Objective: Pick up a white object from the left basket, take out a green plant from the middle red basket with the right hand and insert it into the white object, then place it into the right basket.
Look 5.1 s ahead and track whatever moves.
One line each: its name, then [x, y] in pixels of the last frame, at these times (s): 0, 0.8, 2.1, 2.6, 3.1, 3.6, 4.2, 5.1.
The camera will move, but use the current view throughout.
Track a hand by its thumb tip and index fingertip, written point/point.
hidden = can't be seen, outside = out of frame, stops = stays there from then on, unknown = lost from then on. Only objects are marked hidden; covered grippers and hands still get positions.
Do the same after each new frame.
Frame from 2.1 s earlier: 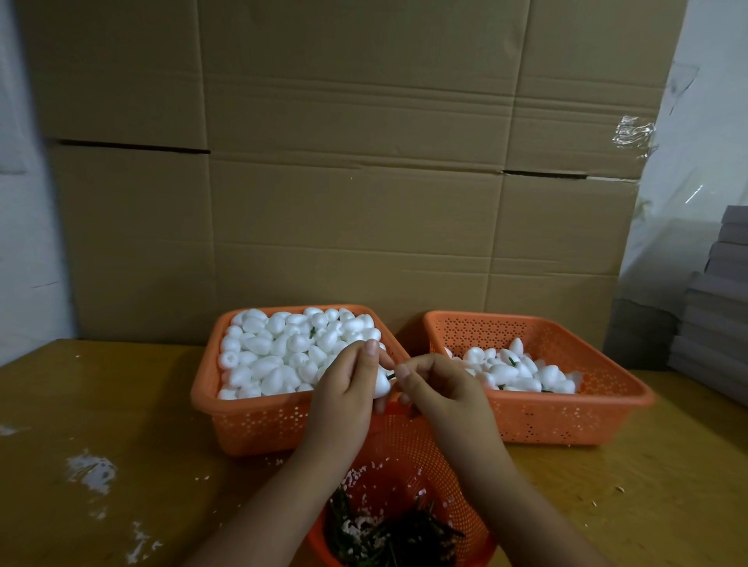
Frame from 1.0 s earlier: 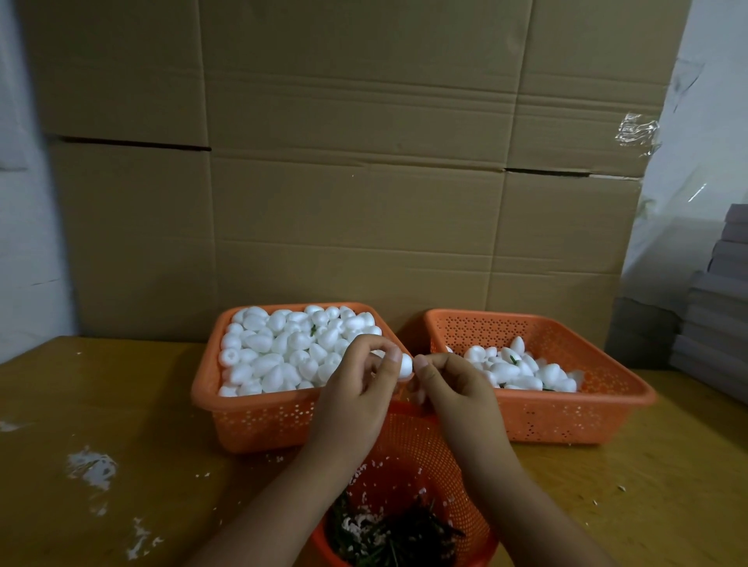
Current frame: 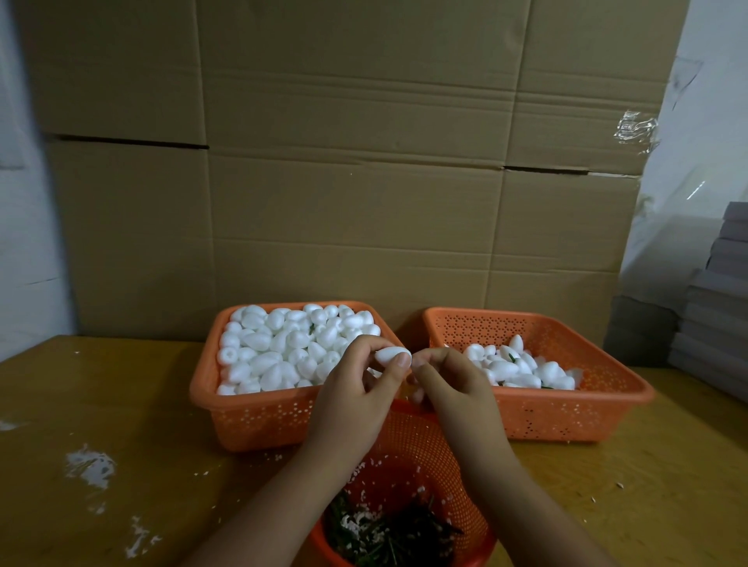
small green stem: hidden hidden hidden hidden [415, 353] [399, 349] [392, 354] hidden
left hand: [408, 357]/[404, 355] [416, 371]/[413, 354] [416, 368]/[406, 355] [416, 368]/[406, 354] [421, 369]/[410, 353] [415, 366]/[405, 348] [411, 371]/[402, 346] [420, 370]/[415, 358]
right hand: [413, 361]/[406, 365] [425, 349]/[418, 384] [433, 347]/[416, 344] [427, 350]/[410, 347] [430, 348]/[416, 340] [421, 353]/[406, 348] [426, 352]/[408, 350] [419, 357]/[406, 349]

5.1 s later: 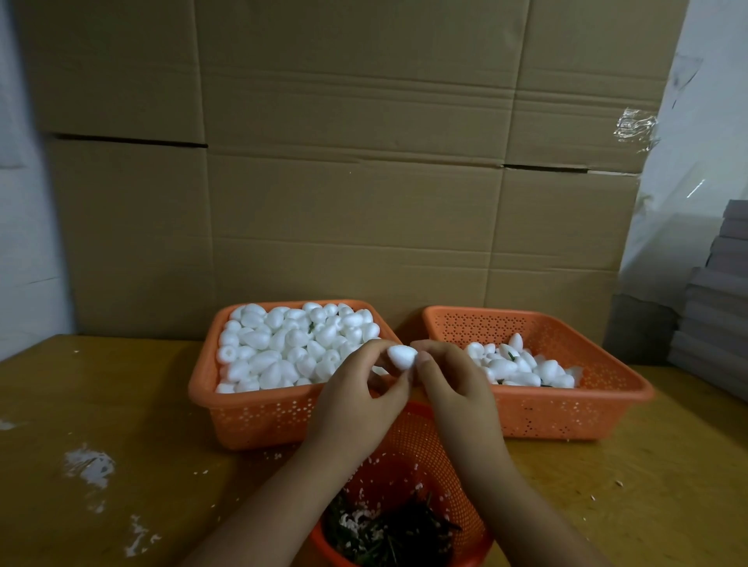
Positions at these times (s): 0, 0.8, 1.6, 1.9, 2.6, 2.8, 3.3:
white foam bud: [402, 357] [399, 360] [411, 356] [408, 361] [475, 334] hidden hidden
left hand: [419, 368]/[414, 356] [411, 369]/[416, 345] [407, 356]/[411, 337] [406, 356]/[409, 344] [370, 337]/[376, 317] [341, 350]/[337, 337] [334, 367]/[329, 374]
right hand: [418, 355]/[405, 347] [421, 353]/[401, 355] [409, 360]/[410, 345] [413, 373]/[406, 351] [475, 328]/[479, 322] [492, 335]/[505, 312] [348, 477]/[331, 470]

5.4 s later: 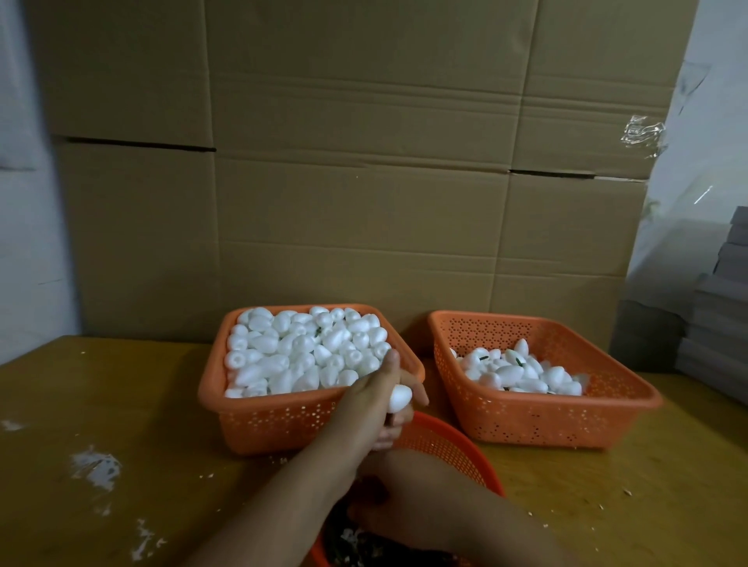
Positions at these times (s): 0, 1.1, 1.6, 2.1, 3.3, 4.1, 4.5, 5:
white foam bud: [399, 397] [400, 369] [382, 370] [391, 368] [392, 358] [391, 354] [379, 343] [381, 345]
left hand: [400, 350]/[423, 400] [402, 357]/[414, 373] [405, 355]/[405, 362] [411, 356]/[413, 347] [404, 361]/[417, 333] [407, 350]/[419, 340] [396, 352]/[392, 335] [397, 355]/[387, 321]

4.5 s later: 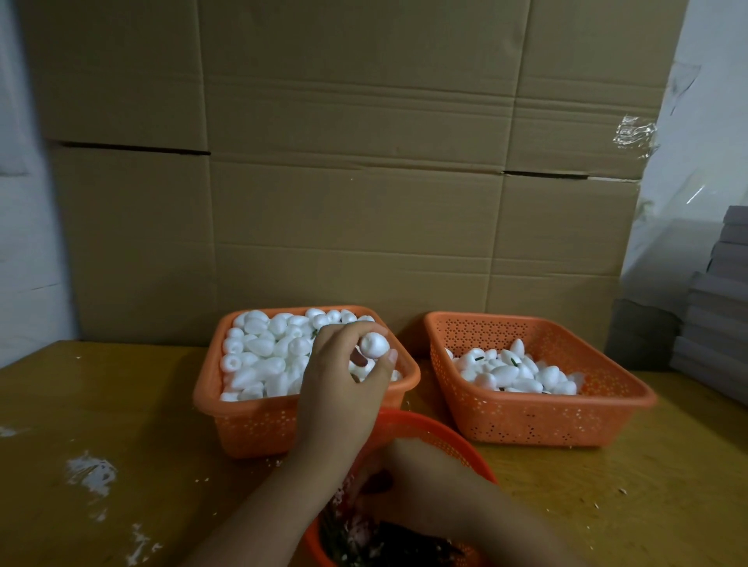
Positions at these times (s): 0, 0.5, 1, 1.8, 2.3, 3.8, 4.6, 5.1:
white foam bud: [374, 345] [376, 347] [388, 356] [400, 367] [399, 359] [400, 349] [397, 341] [387, 353]
small green stem: hidden hidden hidden hidden [418, 351] [423, 347] [380, 342] [390, 346]
left hand: [391, 354]/[387, 337] [392, 357]/[381, 323] [393, 367]/[398, 346] [387, 378]/[404, 347] [400, 373]/[407, 334] [411, 364]/[411, 339] [399, 355]/[396, 333] [405, 362]/[399, 347]
right hand: [358, 489]/[342, 488] [400, 379]/[395, 385] [417, 351]/[413, 353] [409, 364]/[416, 365] [419, 356]/[414, 354] [432, 347]/[422, 352] [431, 347]/[406, 348] [408, 355]/[389, 343]

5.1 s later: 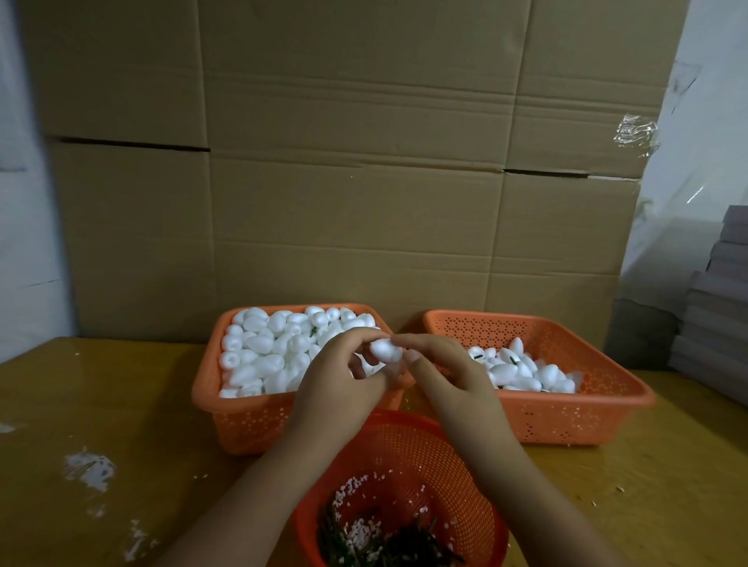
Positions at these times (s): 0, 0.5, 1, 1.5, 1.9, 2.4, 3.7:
white foam bud: [386, 351] [388, 355] [398, 353] [394, 361] [402, 360] hidden hidden
left hand: [405, 360]/[399, 345] [402, 358]/[398, 344] [408, 362]/[400, 347] [408, 367]/[407, 354] [413, 367]/[419, 346] [371, 356]/[371, 331] [331, 368]/[328, 388]
right hand: [407, 353]/[388, 341] [409, 352]/[390, 342] [411, 353]/[408, 338] [399, 358]/[388, 342] [404, 356]/[401, 357] [465, 347]/[504, 309] [341, 502]/[327, 469]

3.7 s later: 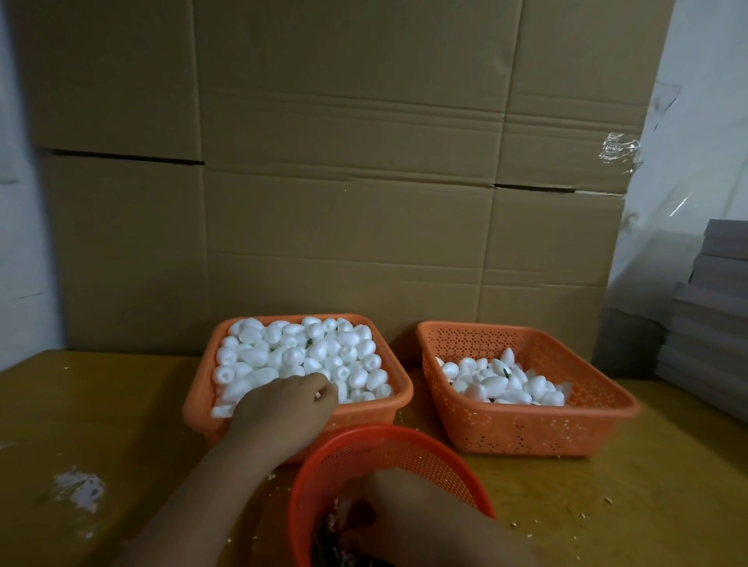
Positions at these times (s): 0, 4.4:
left hand: [325, 383]/[322, 402] [409, 379]/[397, 420]
right hand: [335, 519]/[321, 486] [341, 492]/[331, 470]

